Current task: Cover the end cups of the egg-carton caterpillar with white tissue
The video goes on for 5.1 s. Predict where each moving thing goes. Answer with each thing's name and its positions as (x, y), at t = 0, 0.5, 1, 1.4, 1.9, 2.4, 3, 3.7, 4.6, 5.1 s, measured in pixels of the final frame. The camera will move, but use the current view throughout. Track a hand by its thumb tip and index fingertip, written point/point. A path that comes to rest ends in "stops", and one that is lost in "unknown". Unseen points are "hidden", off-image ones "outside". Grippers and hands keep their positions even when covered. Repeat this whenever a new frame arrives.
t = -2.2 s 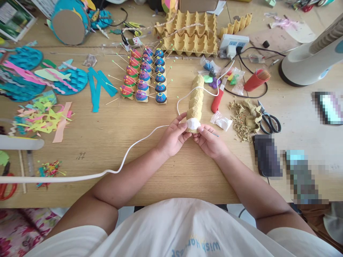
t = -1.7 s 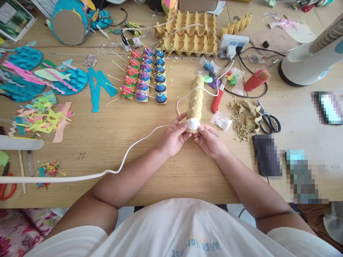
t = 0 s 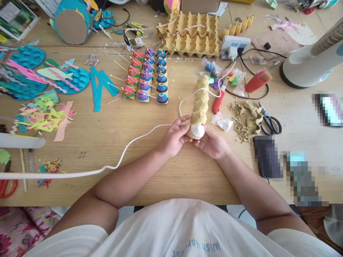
yellow egg-carton strip with white end: (200, 107) (202, 106) (203, 105) (203, 104) (203, 104) (202, 104) (203, 102) (202, 103) (200, 105) (199, 123)
left hand: (192, 122)/(192, 113) (193, 123)/(191, 115) (192, 122)/(192, 114) (192, 123)/(192, 113) (192, 123)/(193, 114) (194, 126)/(194, 119) (195, 129)/(195, 121) (192, 120)/(193, 121) (195, 122)/(195, 124) (193, 125)/(195, 131)
right hand: (200, 120)/(196, 123) (202, 122)/(197, 125) (203, 123)/(197, 127) (204, 124)/(197, 127) (203, 124)/(197, 127) (201, 125)/(197, 128) (198, 126)/(196, 129) (199, 125)/(198, 129) (197, 126)/(198, 131) (203, 134)/(202, 144)

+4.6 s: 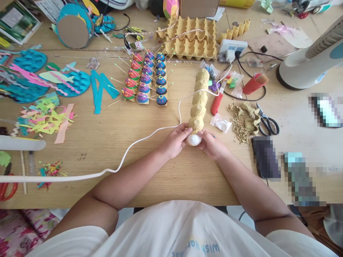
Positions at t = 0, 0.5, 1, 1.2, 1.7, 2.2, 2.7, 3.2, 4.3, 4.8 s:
yellow egg-carton strip with white end: (199, 107) (198, 125) (200, 134) (202, 131) (197, 114) (195, 112) (195, 114) stops
thin blue sculpting tool: (213, 138) (214, 140) (207, 160) (215, 159) (212, 142) (212, 135) (212, 136) (225, 104) hidden (227, 134)
small plastic bag of green clay: (210, 83) (210, 83) (210, 83) (210, 83) (210, 83) (210, 83) (210, 83) (210, 83) (226, 79) (205, 129)
left hand: (194, 124)/(194, 125) (192, 127)/(194, 133) (191, 133)/(184, 140) (193, 135)/(188, 142) (194, 126)/(192, 133) (192, 127)/(189, 126) (187, 125)/(187, 119) (188, 126)/(187, 119) (189, 123)/(187, 119) (188, 122)/(190, 121)
right hand: (196, 128)/(197, 132) (202, 135)/(201, 145) (193, 151)/(198, 157) (201, 149)/(203, 155) (203, 130)/(204, 140) (202, 126)/(202, 131) (204, 124)/(205, 130) (219, 100)/(218, 98) (233, 76)/(234, 84) (218, 122)/(217, 126)

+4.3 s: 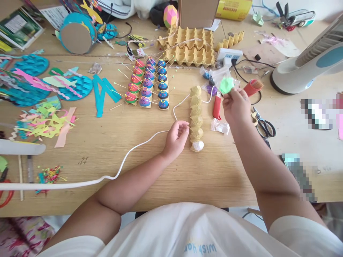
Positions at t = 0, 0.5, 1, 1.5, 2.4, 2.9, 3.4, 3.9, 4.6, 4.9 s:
thin blue sculpting tool: hidden (228, 136) (256, 121) (251, 119) (225, 130) (226, 130) (216, 134) (220, 132) (216, 134) (219, 132)
small plastic bag of green clay: (226, 85) (208, 130) (238, 114) (235, 113) (227, 111) stops
small plastic bag of white clay: (220, 126) (220, 126) (220, 126) (220, 126) (219, 127) (218, 129) (209, 137) (211, 137) (209, 141) (212, 141)
left hand: (191, 126)/(189, 122) (191, 125)/(192, 124) stops
right hand: (232, 81)/(232, 89) (219, 125)/(218, 129) (246, 111)/(246, 114) (242, 114)/(240, 113) (217, 126)/(219, 120) (218, 123)/(218, 121) (208, 131)/(208, 129) (211, 129)/(212, 126) (208, 130)/(209, 127) (211, 129)/(213, 125)

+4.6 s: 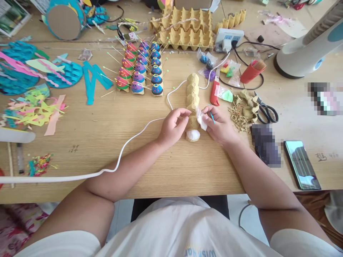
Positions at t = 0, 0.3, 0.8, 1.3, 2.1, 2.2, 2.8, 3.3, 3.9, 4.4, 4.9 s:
thin blue sculpting tool: (212, 118) (216, 115) (217, 115) (215, 118) (219, 119) (217, 118) (207, 111) (214, 106) (216, 121) (213, 126) (210, 124)
small plastic bag of white clay: (202, 119) (206, 119) (207, 119) (209, 119) (203, 119) (203, 119) (203, 119) (203, 119) (203, 119) (203, 119) hidden
right hand: (203, 112)/(205, 110) (207, 111)/(209, 108) (207, 110)/(211, 108) (212, 113)/(211, 110) (212, 110)/(205, 115) (213, 109)/(205, 117) (216, 104)/(211, 111) (224, 100)/(217, 107) (217, 113)/(217, 118) (203, 129)/(206, 126) (199, 124)/(202, 125)

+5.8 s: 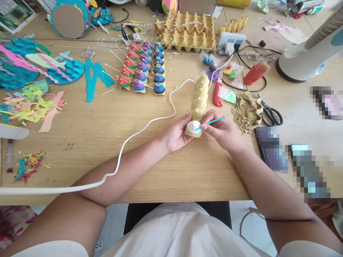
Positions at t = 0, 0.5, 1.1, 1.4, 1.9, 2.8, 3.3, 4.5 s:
yellow egg-carton strip with white end: (199, 105) (199, 104) (195, 98) (197, 98) (195, 94) (193, 93) (193, 92) (198, 80)
thin blue sculpting tool: (212, 122) (213, 121) (215, 120) (212, 120) (216, 119) (211, 116) (213, 112) (212, 116)
left hand: (192, 112)/(196, 112) (193, 111)/(198, 110) (193, 108)/(193, 110) (194, 107)/(194, 110) (193, 106)/(193, 109) (190, 106)/(190, 110) (192, 104)/(190, 107) (195, 100)/(192, 105)
right hand: (201, 125)/(205, 123) (203, 122)/(207, 122) (207, 120)/(209, 120) (203, 122)/(205, 121) (212, 115)/(214, 118) (208, 110)/(208, 116) (212, 103)/(212, 108) (209, 111)/(210, 116)

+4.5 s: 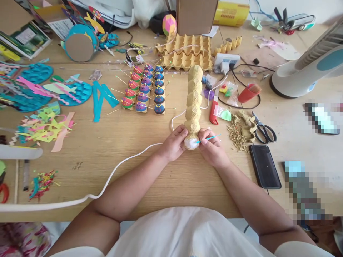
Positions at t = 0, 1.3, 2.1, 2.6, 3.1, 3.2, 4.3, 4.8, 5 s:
yellow egg-carton strip with white end: (193, 106) (196, 101) (198, 100) (202, 101) (200, 101) (201, 101) (202, 102) (196, 103) (195, 104)
right hand: (203, 136)/(205, 138) (194, 139)/(198, 141) (197, 137)/(201, 141) (195, 137)/(200, 140) (195, 136)/(200, 140) (193, 137)/(199, 141) (195, 135)/(200, 139) (197, 135)/(201, 138) (196, 137)/(200, 139)

